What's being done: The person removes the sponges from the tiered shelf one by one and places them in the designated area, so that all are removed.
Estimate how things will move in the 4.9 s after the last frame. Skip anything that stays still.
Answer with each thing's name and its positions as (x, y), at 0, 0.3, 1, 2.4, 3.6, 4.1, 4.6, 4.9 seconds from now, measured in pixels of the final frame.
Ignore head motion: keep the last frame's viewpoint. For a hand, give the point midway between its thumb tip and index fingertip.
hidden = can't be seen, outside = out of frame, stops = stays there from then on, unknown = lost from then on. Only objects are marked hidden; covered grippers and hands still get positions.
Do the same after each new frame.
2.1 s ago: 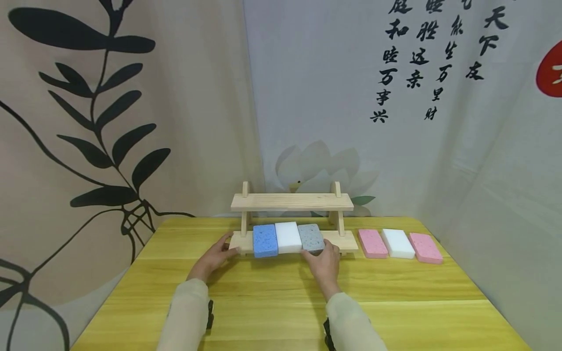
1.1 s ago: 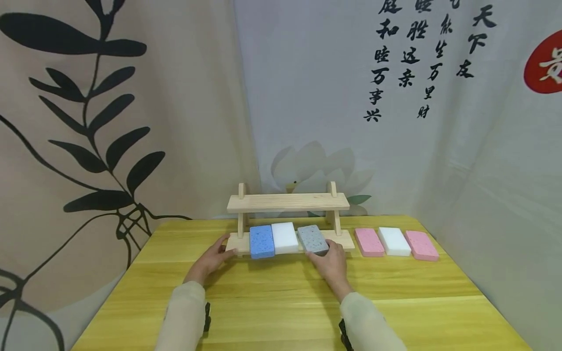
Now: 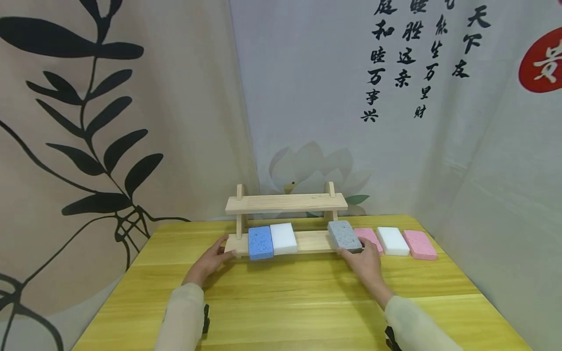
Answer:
gray speckled sponge: (344, 236) (354, 241) (371, 255) (377, 268) stops
right hand: (344, 244) (353, 248) (372, 263) (378, 275) (360, 250) (343, 243) (326, 239) (315, 236)

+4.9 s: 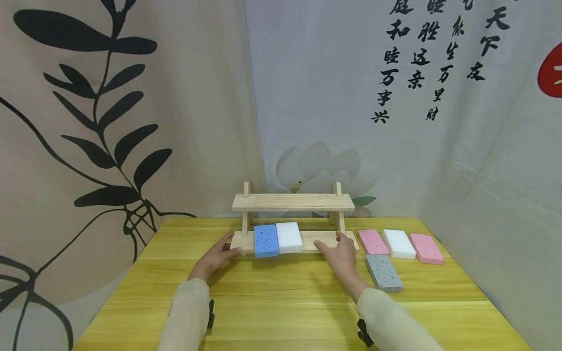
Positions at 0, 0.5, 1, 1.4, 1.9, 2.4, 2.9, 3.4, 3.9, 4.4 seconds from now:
white sponge: (289, 237) (289, 237) (289, 235) (289, 234) (289, 235) (289, 234) (295, 233) (305, 234) (318, 237) (328, 242)
right hand: (321, 237) (301, 235) (288, 238) (284, 239) (282, 240) (283, 241) (290, 239) (302, 239) (316, 241) (327, 245)

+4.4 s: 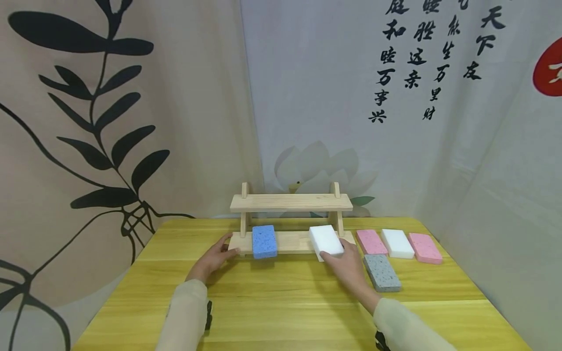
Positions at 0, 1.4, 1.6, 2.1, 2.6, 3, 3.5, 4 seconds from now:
white sponge: (326, 242) (371, 244) (380, 244) (397, 249) (407, 255) (410, 260) (411, 264) (412, 268)
right hand: (326, 245) (371, 248) (379, 249) (396, 253) (407, 259) (409, 264) (408, 267) (411, 271)

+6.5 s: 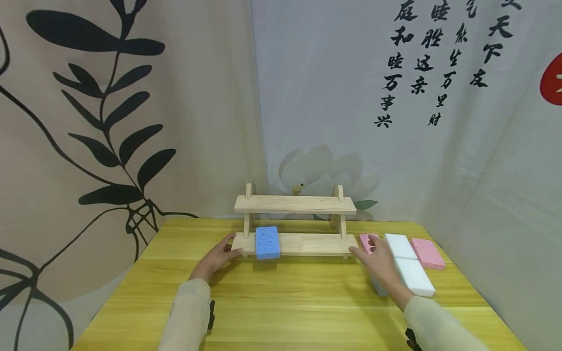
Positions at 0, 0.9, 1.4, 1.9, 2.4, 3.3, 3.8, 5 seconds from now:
blue speckled sponge: (268, 242) (268, 242) (268, 242) (268, 242) (268, 241) (269, 241) (278, 241) (311, 243)
right hand: (355, 241) (303, 241) (285, 243) (270, 246) (264, 247) (266, 248) (275, 247) (311, 247)

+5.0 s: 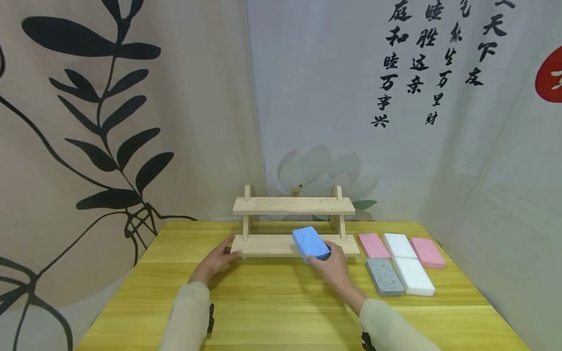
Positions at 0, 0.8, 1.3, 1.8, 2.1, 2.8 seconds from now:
blue speckled sponge: (311, 244) (354, 249) (378, 253) (403, 256) (419, 258) (449, 272)
right hand: (311, 248) (355, 253) (379, 258) (403, 261) (420, 264) (450, 277)

